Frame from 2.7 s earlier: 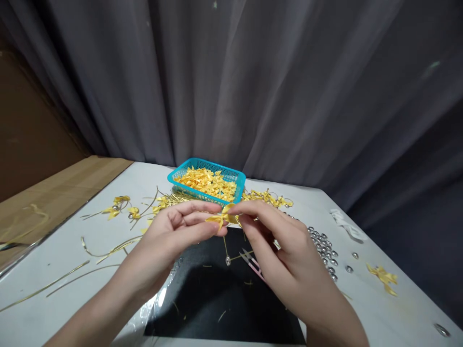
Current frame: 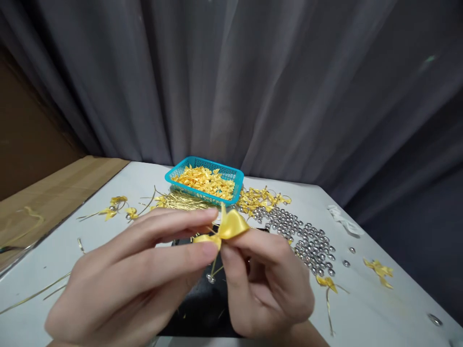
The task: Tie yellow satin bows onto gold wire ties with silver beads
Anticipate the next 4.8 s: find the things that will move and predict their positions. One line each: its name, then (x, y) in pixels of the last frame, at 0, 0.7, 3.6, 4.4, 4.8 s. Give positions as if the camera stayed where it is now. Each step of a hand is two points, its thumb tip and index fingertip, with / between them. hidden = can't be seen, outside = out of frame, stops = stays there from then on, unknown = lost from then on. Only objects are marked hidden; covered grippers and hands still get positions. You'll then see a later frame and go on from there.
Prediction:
yellow satin bow with gold tie and silver bead: (224, 230) (218, 211) (221, 221) (225, 216) (224, 218)
right hand: (225, 248)/(219, 241) (219, 228)/(225, 208) (433, 183)/(408, 197) (240, 201)/(232, 205) (232, 204)/(228, 204)

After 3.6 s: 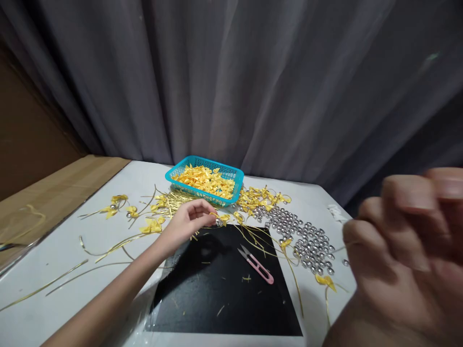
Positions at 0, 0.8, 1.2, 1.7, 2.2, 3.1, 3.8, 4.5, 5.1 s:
yellow satin bow with gold tie and silver bead: (220, 219) (223, 214) (223, 216) (209, 206) (224, 246) (221, 242) (217, 216) (212, 216) (199, 224)
left hand: (217, 214)/(216, 216) (226, 219)/(215, 220) (220, 216)/(210, 218) (204, 204)/(192, 208) (212, 244)/(195, 240) (210, 238)/(191, 236) (209, 216)/(196, 222) (209, 217)/(205, 214) (191, 217)/(193, 214)
right hand: (429, 180)/(403, 194) (238, 199)/(231, 203) (230, 201)/(227, 202) unknown

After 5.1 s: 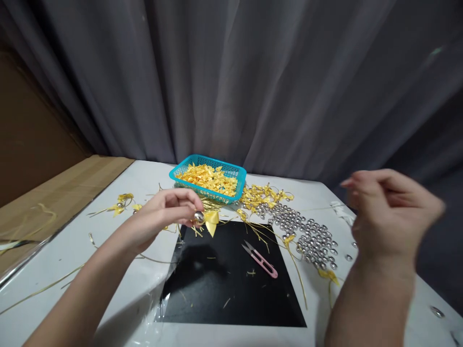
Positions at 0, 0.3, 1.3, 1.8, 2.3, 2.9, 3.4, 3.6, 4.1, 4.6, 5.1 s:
yellow satin bow with gold tie and silver bead: (208, 219) (206, 206) (216, 217) (219, 222) (220, 218) (247, 252) (222, 222) (222, 223) (207, 201) (213, 220) (215, 218)
left hand: (199, 212)/(201, 210) (210, 216)/(209, 203) (215, 200)/(220, 209) (224, 223)/(214, 212) (219, 213)/(208, 208) (241, 236)/(242, 220) (237, 224)/(240, 220) (229, 213)/(226, 226) (210, 198)/(205, 208) (217, 206)/(208, 221) (212, 202)/(210, 222)
right hand: (350, 172)/(347, 183) (250, 195)/(258, 201) (225, 213)/(223, 216) (242, 198)/(247, 219) (218, 243)/(232, 247) (237, 216)/(248, 234) (258, 212)/(274, 225) (273, 199)/(288, 217) (373, 186)/(371, 218) (315, 174)/(310, 192) (363, 167)/(381, 213)

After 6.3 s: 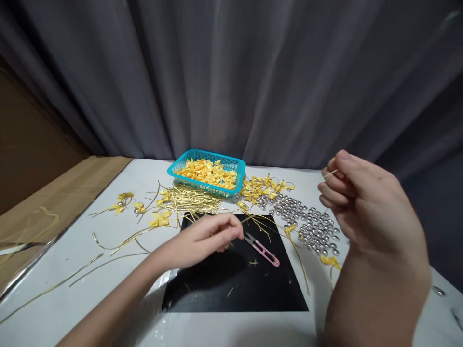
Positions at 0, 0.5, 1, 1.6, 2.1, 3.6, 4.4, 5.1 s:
yellow satin bow with gold tie and silver bead: (226, 245) (215, 222) (207, 200) (211, 201) (223, 195) (221, 205) (215, 205) (222, 215)
left hand: (238, 228)/(242, 239) (216, 205)/(226, 206) (205, 198)/(215, 176) (206, 191)/(212, 169) (209, 209)/(215, 202) (220, 205)/(218, 205) (215, 206)/(211, 205) (222, 212)/(217, 216)
right hand: (331, 151)/(343, 182) (273, 172)/(284, 186) (221, 202)/(256, 189) (219, 196)/(248, 189) (226, 193)/(252, 184) (217, 214)/(248, 194) (384, 149)/(405, 178) (412, 143)/(422, 178)

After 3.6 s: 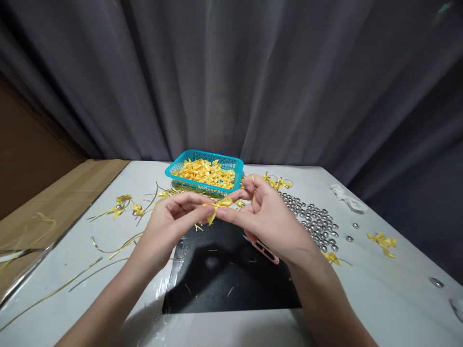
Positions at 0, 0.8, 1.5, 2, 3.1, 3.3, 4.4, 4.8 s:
yellow satin bow with gold tie and silver bead: (217, 205) (212, 205) (219, 216) (214, 207) (199, 189) (205, 196) (218, 207) (217, 200)
left hand: (216, 206)/(214, 205) (212, 207)/(208, 205) (218, 212)/(214, 216) (213, 206)/(206, 213) (196, 192)/(190, 197) (205, 197)/(197, 202) (205, 208)/(209, 217) (204, 197)/(203, 197)
right hand: (213, 215)/(244, 193) (376, 144)/(397, 173) (404, 138)/(414, 172) (219, 222)/(247, 198) (343, 147)/(364, 170) (364, 147)/(383, 169) (215, 224)/(244, 203) (217, 214)/(245, 198)

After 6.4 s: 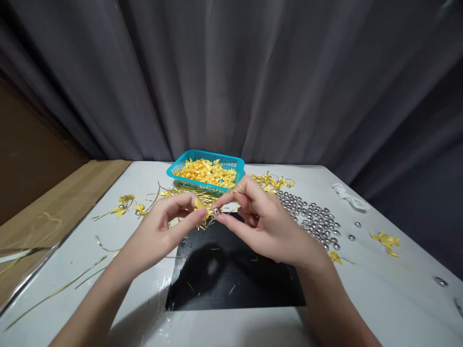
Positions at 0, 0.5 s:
yellow satin bow with gold tie and silver bead: (208, 209) (213, 200)
left hand: (209, 208)/(202, 226) (220, 210)/(210, 205)
right hand: (220, 216)/(236, 212) (220, 198)/(241, 194)

